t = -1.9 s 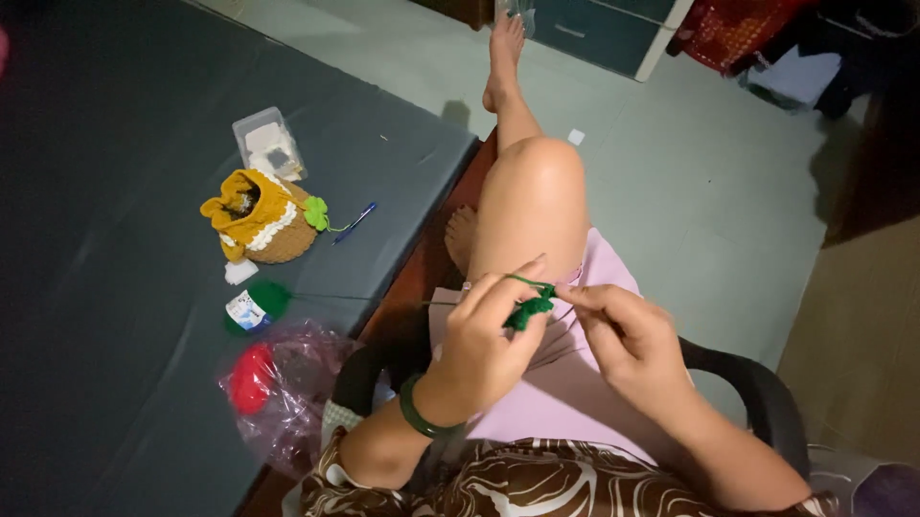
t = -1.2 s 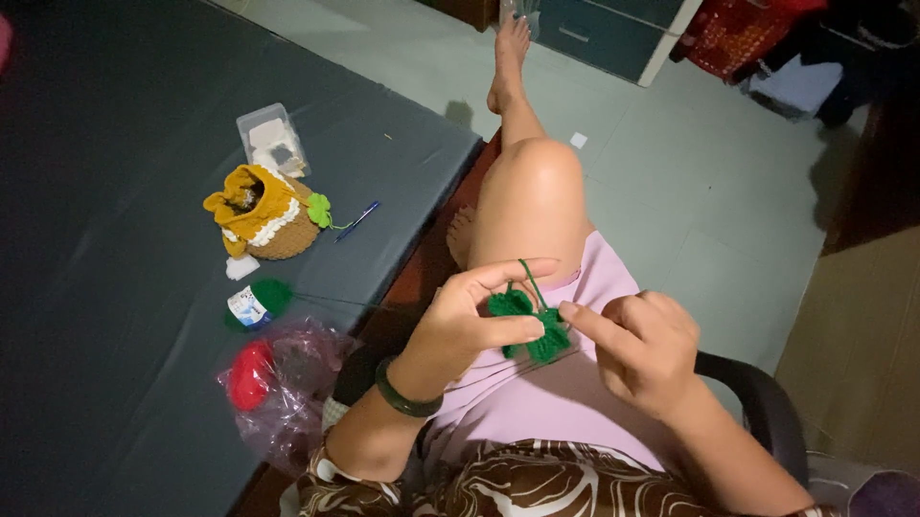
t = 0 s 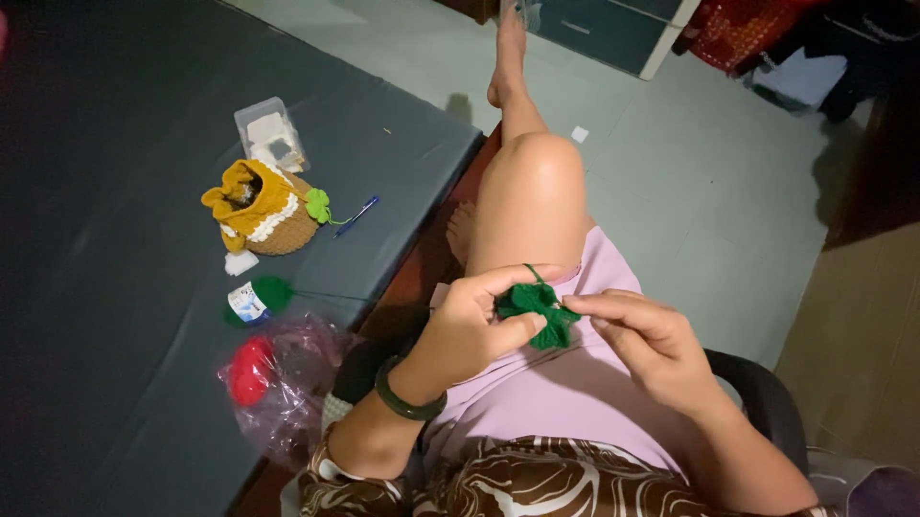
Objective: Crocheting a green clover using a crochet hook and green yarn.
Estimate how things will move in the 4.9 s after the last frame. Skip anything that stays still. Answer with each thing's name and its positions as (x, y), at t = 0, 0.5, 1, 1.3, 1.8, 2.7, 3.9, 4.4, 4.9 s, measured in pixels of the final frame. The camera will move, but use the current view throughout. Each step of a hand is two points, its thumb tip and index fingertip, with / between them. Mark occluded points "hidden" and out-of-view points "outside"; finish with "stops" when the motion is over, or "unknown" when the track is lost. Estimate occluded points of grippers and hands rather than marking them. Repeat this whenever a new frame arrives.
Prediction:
dark green crochet clover: (538, 314) (529, 321) (532, 316) (540, 300) (565, 308) (549, 320) (520, 326) (536, 326) (534, 325)
thin orange crochet hook: (582, 317) (555, 324) (554, 320) hidden hidden hidden hidden (581, 328) (570, 328)
left hand: (543, 316)/(562, 268) (534, 309)/(557, 275) (531, 306)/(556, 275) (527, 310)/(546, 249) (569, 322)/(531, 244) (556, 329)/(552, 240) (518, 326)/(532, 239) (530, 334)/(567, 250) (529, 333)/(567, 253)
right hand: (599, 323)/(566, 307) (612, 331)/(568, 324) (612, 318)/(561, 314) (618, 303)/(569, 288) (595, 321)/(589, 312) (605, 329)/(580, 318) (608, 331)/(553, 318) (595, 334)/(565, 324) (604, 330)/(564, 317)

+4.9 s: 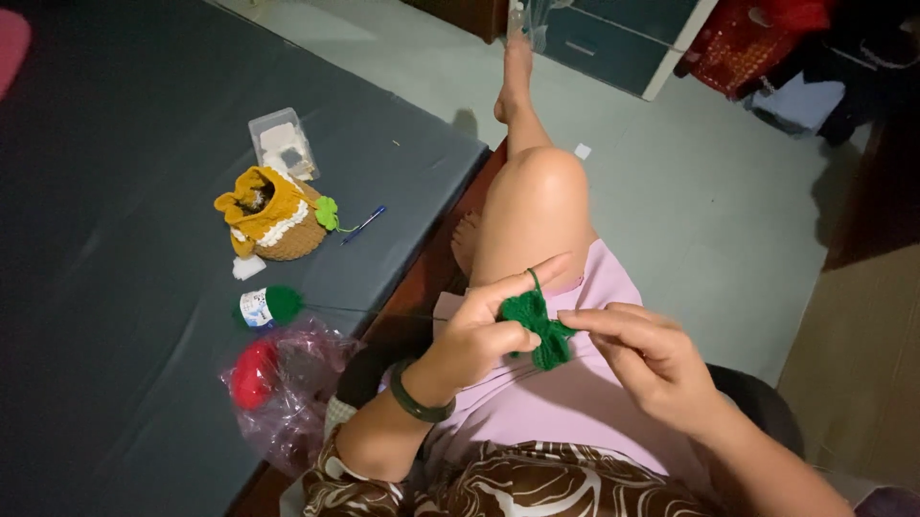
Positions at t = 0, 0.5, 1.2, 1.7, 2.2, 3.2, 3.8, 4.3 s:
thin orange crochet hook: (571, 332) (573, 346) (572, 325) (593, 314) (596, 318) (599, 332) stops
left hand: (532, 335)/(568, 259) (547, 353)/(585, 292) (551, 316)/(579, 314) (557, 332)/(541, 243) (550, 336)/(542, 249) (545, 339)/(558, 257) (561, 329)/(562, 261) (564, 335)/(563, 256)
right hand: (604, 334)/(566, 320) (620, 351)/(558, 331) (583, 317)/(559, 297) (601, 320)/(594, 311) (621, 318)/(604, 315) (613, 334)/(599, 335) (605, 335)/(592, 326) (601, 332)/(578, 311)

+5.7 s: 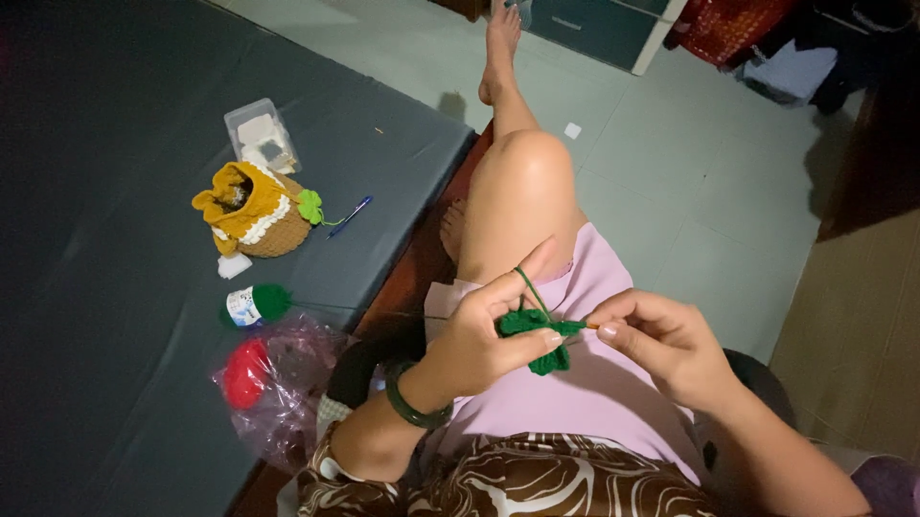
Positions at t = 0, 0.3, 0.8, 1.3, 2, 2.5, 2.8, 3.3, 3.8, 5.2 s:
thin orange crochet hook: (592, 326) (591, 321) (594, 323) (572, 322) (585, 308) (588, 312) (588, 319) (588, 320) (595, 332) (598, 333)
left hand: (555, 341)/(547, 247) (556, 335)/(552, 249) (564, 337)/(573, 257) (556, 323)/(583, 268) (554, 320)/(531, 226) (548, 334)/(532, 236) (544, 334)/(538, 241) (542, 338)/(543, 245) (546, 349)/(555, 262) (557, 353)/(569, 277)
right hand: (603, 329)/(587, 329) (601, 324)/(586, 318) (600, 328)/(573, 306) (597, 337)/(567, 320) (593, 316)/(591, 294) (616, 316)/(595, 309) (625, 315)/(598, 316) (630, 319)/(598, 316) (616, 331)/(596, 331) (613, 333)/(596, 329)

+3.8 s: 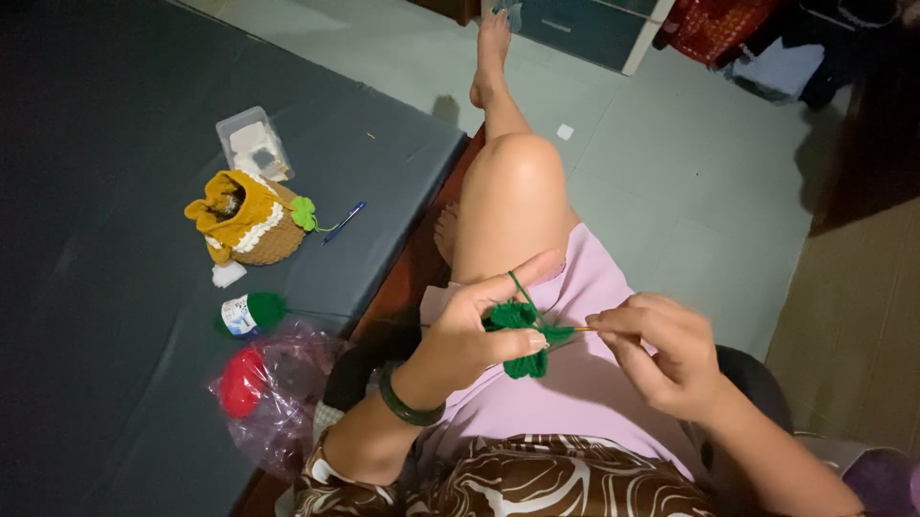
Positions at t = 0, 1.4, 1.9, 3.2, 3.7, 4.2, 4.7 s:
dark green crochet clover: (520, 336) (534, 342) (536, 315) (542, 326) (541, 313) (535, 322) (533, 333)
thin orange crochet hook: (586, 329) (590, 330) (588, 322) (579, 306) (576, 301) (583, 310) (585, 317)
left hand: (538, 347)/(545, 261) (549, 351)/(560, 275) (554, 320)/(562, 276) (553, 321)/(563, 271) (554, 313)/(553, 255) (549, 315)/(537, 240) (552, 330)/(543, 249)
right hand: (607, 327)/(587, 328) (605, 330)/(588, 327) (601, 325)/(589, 329) (587, 312)/(572, 300) (590, 314)/(570, 296) (593, 316)/(581, 307) (596, 322)/(582, 310)

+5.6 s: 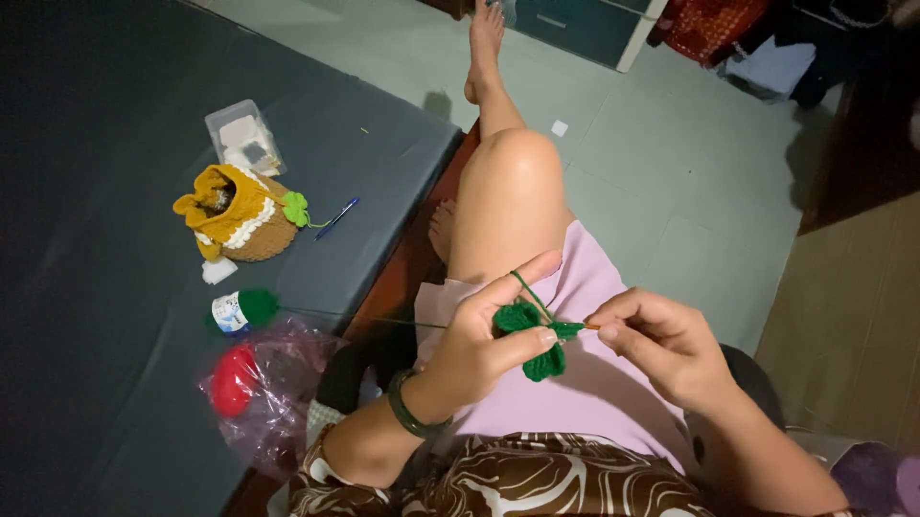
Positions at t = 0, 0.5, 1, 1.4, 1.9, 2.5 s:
right hand: (606, 329)/(589, 330) (594, 330)/(583, 323) (595, 326)/(581, 318) (601, 331)/(591, 326) (642, 333)/(609, 333) (591, 323)/(576, 312)

